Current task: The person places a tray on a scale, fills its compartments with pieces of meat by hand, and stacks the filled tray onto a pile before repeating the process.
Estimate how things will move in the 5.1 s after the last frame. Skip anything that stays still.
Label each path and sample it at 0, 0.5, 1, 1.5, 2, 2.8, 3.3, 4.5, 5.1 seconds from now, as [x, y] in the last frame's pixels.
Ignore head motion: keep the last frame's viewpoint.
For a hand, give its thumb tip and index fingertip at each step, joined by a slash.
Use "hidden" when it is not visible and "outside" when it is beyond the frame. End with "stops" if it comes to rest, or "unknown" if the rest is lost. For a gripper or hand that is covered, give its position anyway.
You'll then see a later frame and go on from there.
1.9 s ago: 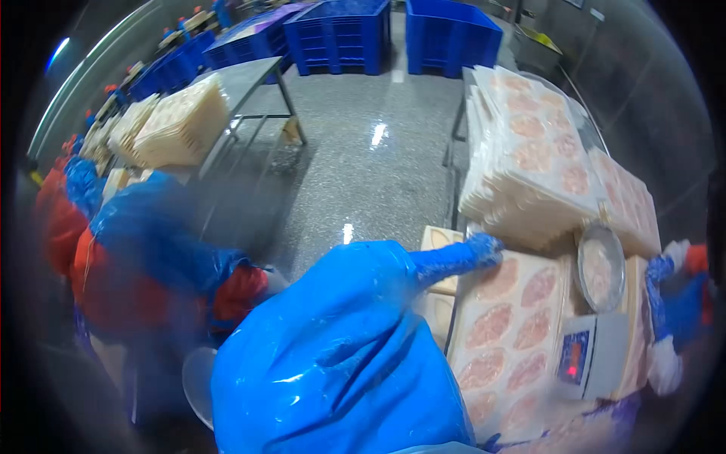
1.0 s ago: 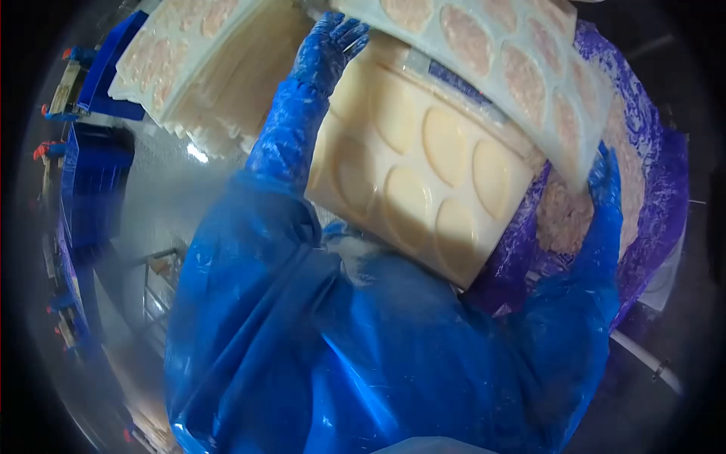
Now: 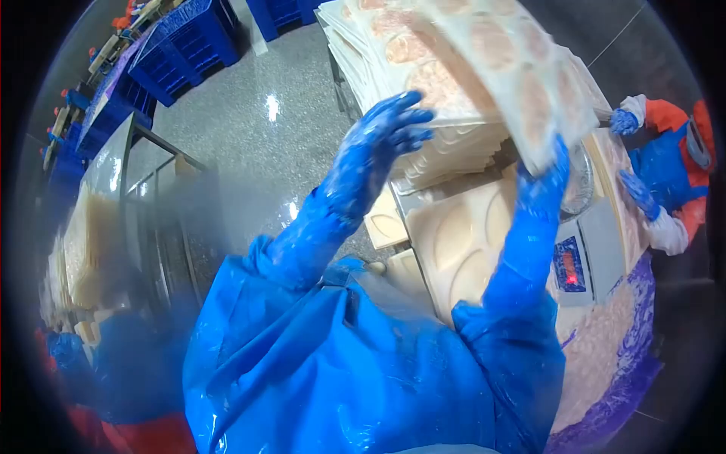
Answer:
white mould tray with eight meat portions: [510, 66] [493, 93] stops
clump of raw pink meat: hidden hidden [535, 387] [562, 358] [487, 308] [473, 307] stops
piece of raw pink meat: hidden hidden hidden hidden hidden [518, 246] [490, 215] [491, 212] [497, 224]
left hand: [394, 111]/[415, 96] [474, 219]/[487, 213] [543, 381]/[557, 382] [564, 374]/[582, 353] [484, 296]/[493, 287] [529, 233]/[529, 230] [494, 212]/[500, 205] [476, 214]/[493, 209] [503, 226]/[520, 202]
right hand: [545, 149]/[550, 136] [513, 198]/[498, 203] [527, 396]/[549, 393] [547, 371]/[566, 364] [483, 332]/[490, 326] [520, 262]/[527, 257] [498, 220]/[507, 220] [491, 233]/[503, 217] [517, 278]/[533, 268]

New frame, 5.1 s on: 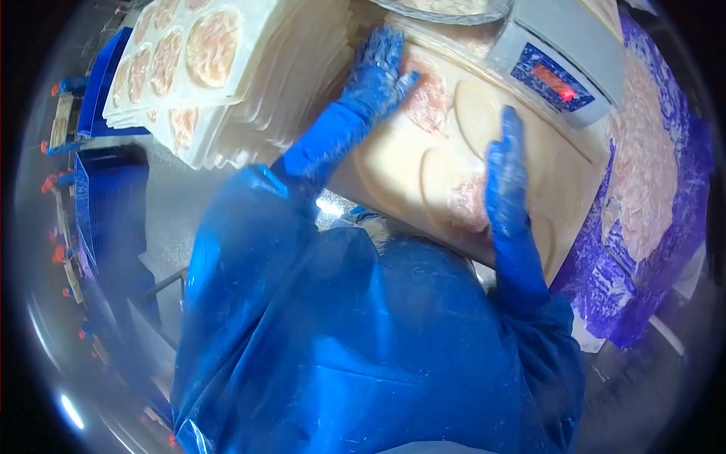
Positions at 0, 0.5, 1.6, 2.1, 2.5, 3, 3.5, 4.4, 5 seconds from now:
piece of raw pink meat: [424, 96] [435, 108] [420, 91] stops
piece of raw pink meat: hidden hidden [527, 194] [568, 190] [574, 199] [578, 188] [568, 181] [575, 188] [579, 192]
piece of raw pink meat: hidden hidden hidden hidden hidden hidden [522, 173] [535, 161] [529, 163]
left hand: [430, 95]/[424, 54] [434, 118]/[430, 72] [516, 182]/[519, 171] [568, 152]/[572, 143] [551, 179]/[579, 178] [561, 191]/[580, 176] [499, 180]/[502, 159] [520, 150]/[531, 138] [500, 141]/[506, 134]
right hand: [492, 147]/[505, 117] [557, 227]/[562, 209] [515, 205]/[520, 188] [579, 222]/[582, 214] [565, 230]/[571, 213] [554, 214]/[577, 189] [556, 179]/[561, 157] [549, 170]/[553, 158] [542, 189]/[541, 177]

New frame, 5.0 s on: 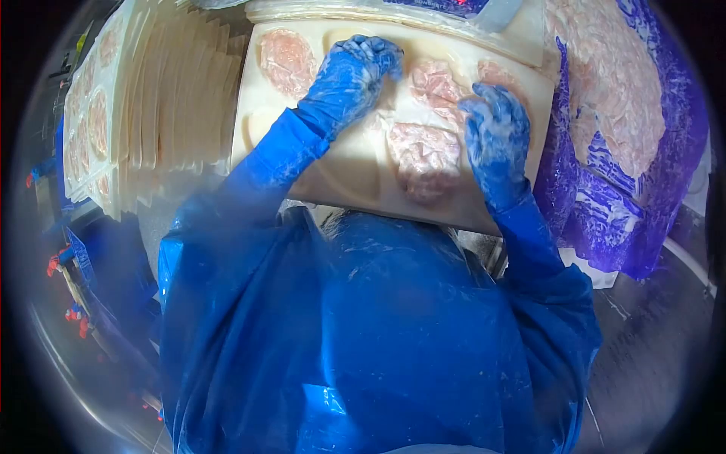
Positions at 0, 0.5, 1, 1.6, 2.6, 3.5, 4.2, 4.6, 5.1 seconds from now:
piece of raw pink meat: [437, 89] [434, 90] [442, 78] [414, 80] stops
left hand: [390, 76]/[397, 66] [414, 95]/[440, 70] [434, 137]/[446, 85] [432, 128]/[442, 84] [291, 186]/[281, 176] [328, 410]/[321, 401] [340, 403]/[331, 390] [336, 394]/[328, 382] [319, 396]/[314, 388]
right hand: [464, 114]/[458, 100] [440, 127]/[436, 101] [488, 140]/[509, 100] [476, 154]/[497, 125] [307, 207]/[277, 166] [312, 393]/[318, 385] [321, 395]/[326, 389] [322, 392]/[323, 383] [307, 377]/[309, 369]

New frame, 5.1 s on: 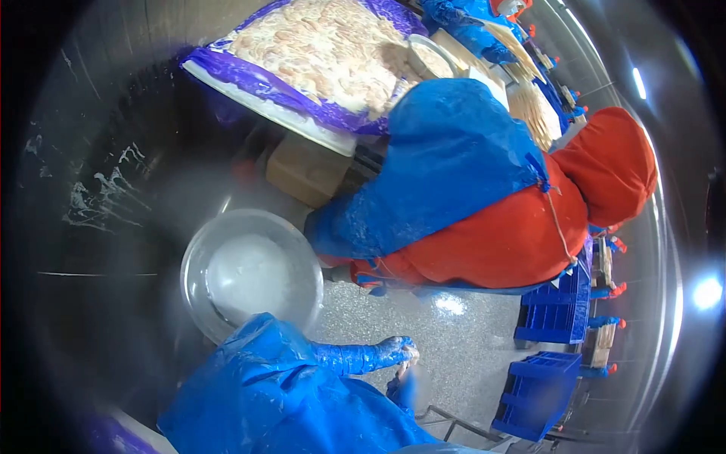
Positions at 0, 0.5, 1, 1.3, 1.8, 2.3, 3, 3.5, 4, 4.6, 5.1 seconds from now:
clump of raw pink meat: [287, 438] [287, 438] [287, 438] [287, 438] [287, 438] [287, 438] [287, 438] [298, 440] [295, 443] [310, 449] outside
piece of raw pink meat: [408, 359] [436, 439] outside outside stops
left hand: [412, 359]/[413, 356] [441, 444]/[444, 439] outside outside outside outside outside outside outside outside outside
right hand: [412, 368]/[406, 363] [431, 446]/[431, 435] outside outside outside outside outside outside outside outside outside

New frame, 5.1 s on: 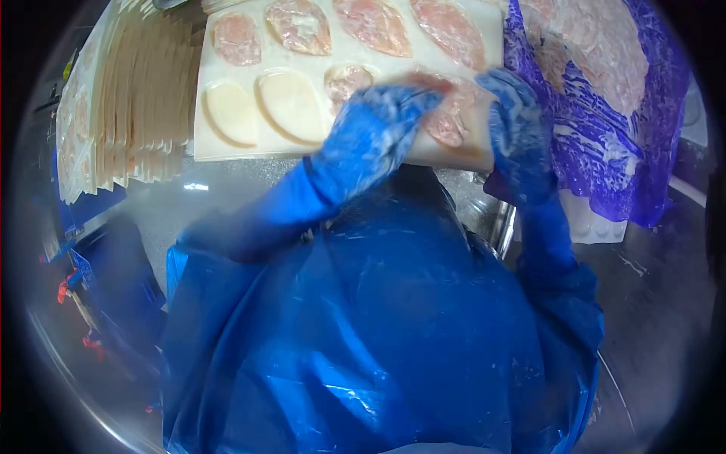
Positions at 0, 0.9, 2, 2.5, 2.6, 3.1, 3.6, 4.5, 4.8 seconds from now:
clump of raw pink meat: [448, 108] [456, 123] hidden [442, 103] stops
left hand: [401, 130]/[424, 98] [436, 113]/[450, 69] [314, 98]/[313, 73] [301, 25]/[297, 7] [309, 24]/[300, 14] [244, 13]/[247, 6] [287, 53]/[285, 21] [355, 95]/[360, 85] [336, 94]/[342, 85]
right hand: [490, 109]/[476, 86] [470, 180]/[473, 140] [381, 112]/[379, 94] [338, 102]/[341, 97] [354, 101]/[353, 96] [356, 98]/[351, 88] [391, 96]/[389, 89] [367, 118]/[364, 102] [410, 112]/[410, 99]

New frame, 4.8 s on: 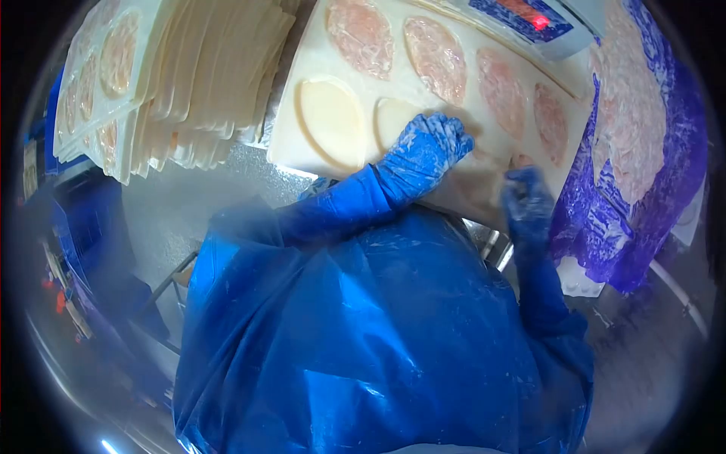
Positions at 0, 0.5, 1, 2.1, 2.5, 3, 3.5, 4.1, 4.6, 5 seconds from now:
piece of raw pink meat: hidden hidden hidden [571, 147] [613, 169] [461, 175] [478, 190] [464, 149] [471, 168] [471, 168]
piece of raw pink meat: hidden hidden hidden hidden hidden hidden hidden [615, 182] [495, 164] [401, 150]
left hand: [454, 150]/[459, 142] [433, 186]/[454, 163] [410, 68]/[426, 30] [574, 160]/[575, 138] [554, 98]/[555, 72] [452, 167]/[476, 152] [509, 174]/[520, 129] [521, 207]/[533, 174] [455, 170]/[457, 157] [371, 146]/[391, 125]
right hand: [502, 187]/[505, 175] [417, 68]/[411, 32] [420, 110]/[411, 75] [590, 140]/[595, 133] [638, 175]/[632, 171] [490, 183]/[493, 156] [559, 223]/[562, 199] [619, 187]/[619, 175] [523, 129]/[518, 107] [418, 197]/[403, 177]

